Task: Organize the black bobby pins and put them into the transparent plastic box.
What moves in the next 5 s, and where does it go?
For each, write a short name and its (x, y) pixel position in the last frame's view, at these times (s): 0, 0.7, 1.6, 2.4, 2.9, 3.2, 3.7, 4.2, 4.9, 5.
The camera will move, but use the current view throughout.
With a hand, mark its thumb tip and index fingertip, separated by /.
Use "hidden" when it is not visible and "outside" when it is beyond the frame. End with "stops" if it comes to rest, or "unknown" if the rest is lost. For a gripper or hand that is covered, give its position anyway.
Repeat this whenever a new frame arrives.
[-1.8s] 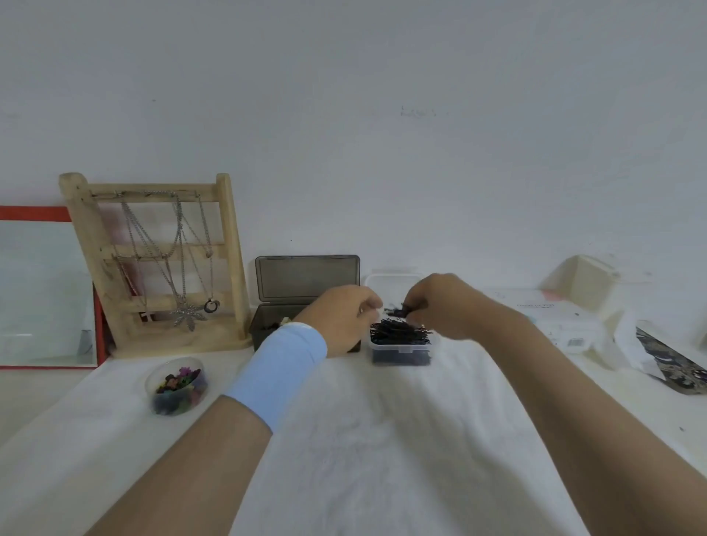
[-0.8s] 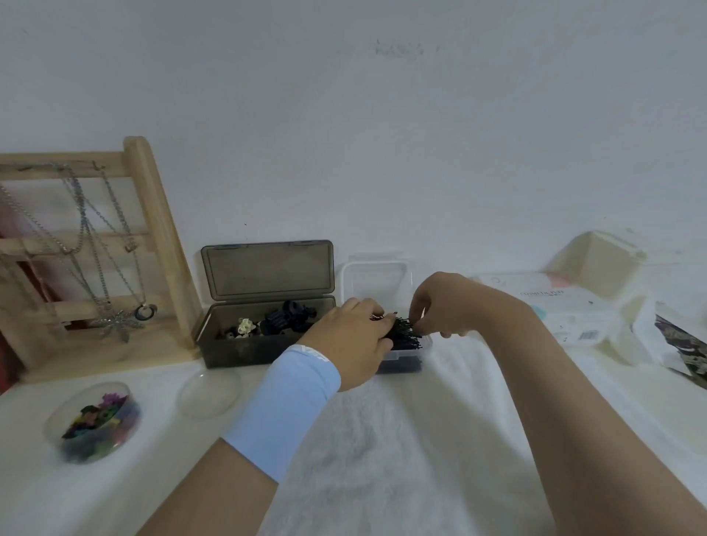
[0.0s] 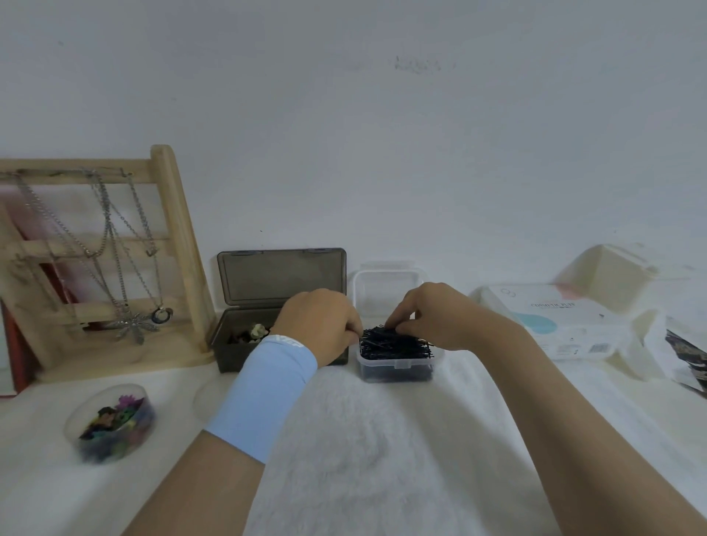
single black bobby pin: hidden (357, 305) (373, 285) (356, 292) (355, 285) (348, 286) (366, 294) hidden hidden hidden
left hand: (359, 326)/(366, 329) (348, 283)/(351, 292) (371, 288)/(378, 288) (348, 281)/(355, 286) (350, 277)/(357, 278) (342, 281)/(347, 282) (360, 293)/(364, 292) (364, 302)/(375, 307) (351, 269)/(361, 249) (367, 285)/(377, 277)
right hand: (400, 325)/(382, 328) (367, 320)/(360, 317) (378, 314)/(377, 308) (377, 288)/(368, 294) (367, 285)/(361, 287) (361, 294)/(356, 297) (376, 285)/(368, 293) (393, 307)/(387, 304) (427, 267)/(407, 288) (413, 291)/(403, 314)

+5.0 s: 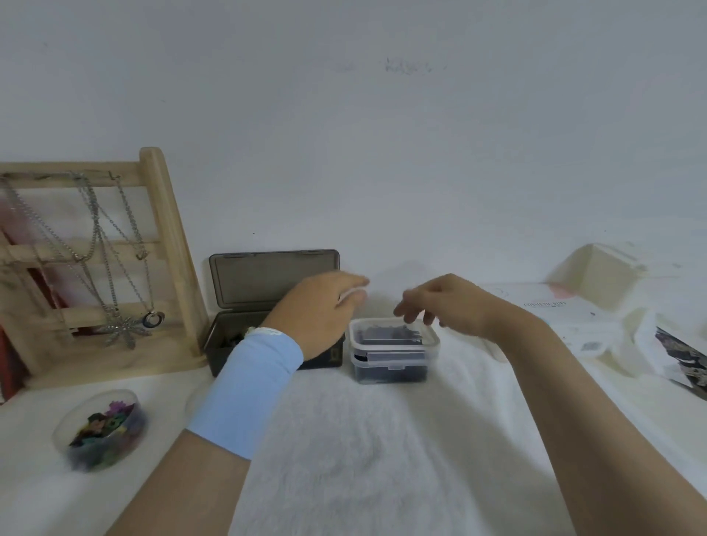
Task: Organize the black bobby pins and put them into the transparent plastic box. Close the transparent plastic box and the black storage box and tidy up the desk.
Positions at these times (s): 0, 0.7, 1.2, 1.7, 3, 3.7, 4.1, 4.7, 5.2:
transparent rectangular plastic box: (392, 356) (392, 359) (388, 362) (371, 356) (371, 356) (371, 356) (371, 356) (367, 338) (373, 332)
black storage box with hinged lid: (274, 340) (274, 340) (274, 340) (274, 340) (259, 341) (261, 345) (277, 342) (287, 333) (280, 336)
left hand: (360, 287)/(371, 278) (380, 362)/(381, 334) (358, 337)/(371, 316) (262, 283)/(249, 240) (241, 284)/(253, 270) (243, 305)/(259, 294) (237, 349)/(254, 328) (275, 341)/(298, 312) (254, 338)/(265, 307)
right hand: (406, 292)/(396, 315) (396, 368)/(389, 334) (383, 371)/(380, 326) (329, 285)/(346, 253) (268, 322)/(259, 321) (293, 290)/(282, 292) (314, 341)/(307, 324) (388, 345)/(367, 317) (337, 333)/(321, 310)

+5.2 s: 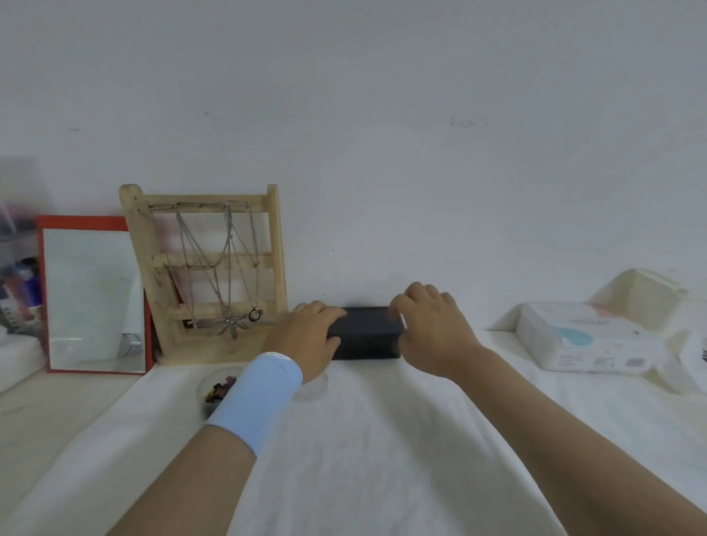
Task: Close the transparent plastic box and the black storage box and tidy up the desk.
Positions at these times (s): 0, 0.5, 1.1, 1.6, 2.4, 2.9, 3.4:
round clear tub of colorful clips: (220, 395) (237, 385) (380, 400) (376, 400) (379, 403) (445, 341) (484, 341)
round clear plastic lid: (310, 386) (303, 385) (393, 369) (380, 379) (379, 383) (445, 329) (485, 327)
left hand: (338, 333)/(345, 309) (256, 401)/(246, 360) (399, 432)/(378, 353) (365, 376)/(372, 360) (374, 385)/(371, 361) (407, 337)/(401, 317) (432, 344)/(445, 320)
right hand: (406, 333)/(392, 314) (297, 397)/(314, 372) (387, 387)/(394, 352) (370, 402)/(372, 376) (378, 393)/(373, 363) (432, 356)/(446, 317) (493, 341)/(484, 336)

